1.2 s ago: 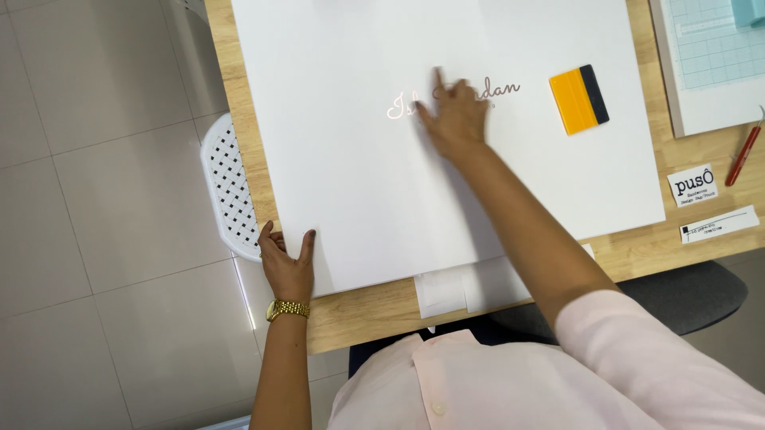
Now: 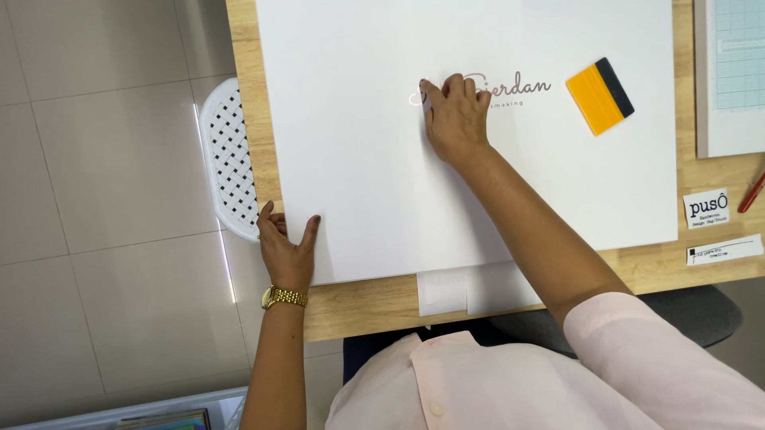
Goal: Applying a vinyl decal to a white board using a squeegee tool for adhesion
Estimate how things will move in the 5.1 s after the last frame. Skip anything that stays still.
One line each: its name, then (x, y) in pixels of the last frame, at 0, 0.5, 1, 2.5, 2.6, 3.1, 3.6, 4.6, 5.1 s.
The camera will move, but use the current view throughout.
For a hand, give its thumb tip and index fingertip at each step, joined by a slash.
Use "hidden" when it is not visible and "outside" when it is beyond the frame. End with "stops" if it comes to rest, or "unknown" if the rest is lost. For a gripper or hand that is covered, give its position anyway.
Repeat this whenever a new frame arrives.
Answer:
orange squeegee with black felt edge: (599, 97) (599, 97) (592, 91) (517, 73) (512, 76) (395, 107) (606, 91) (536, 127) (653, 124)
right hand: (433, 111)/(422, 85) (435, 116)/(426, 85) (569, 105)/(620, 74) (510, 95)/(519, 45) (509, 95)/(523, 46) (392, 119)/(420, 78) (582, 93)/(638, 79) (517, 154)/(566, 101) (617, 129)/(677, 104)

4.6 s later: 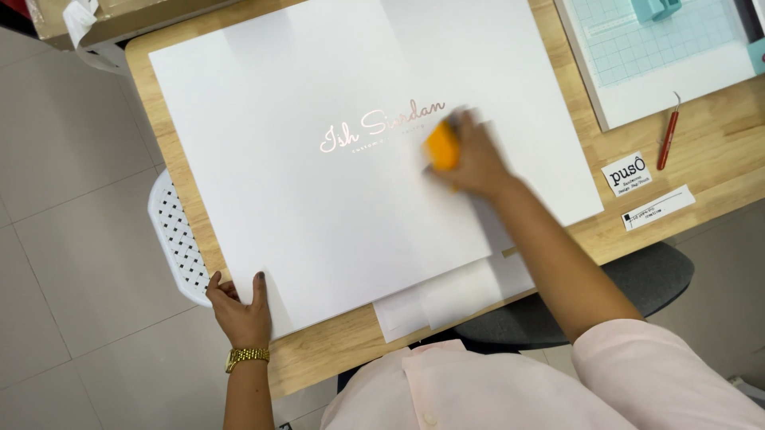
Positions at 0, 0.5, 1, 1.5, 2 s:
orange squeegee with black felt edge: (443, 143) (545, 115) (568, 99) (344, 150) (542, 100)
right hand: (432, 171)/(463, 114) (513, 128)/(560, 93) (534, 112)/(581, 92) (339, 162)/(365, 134) (520, 100)/(565, 94)

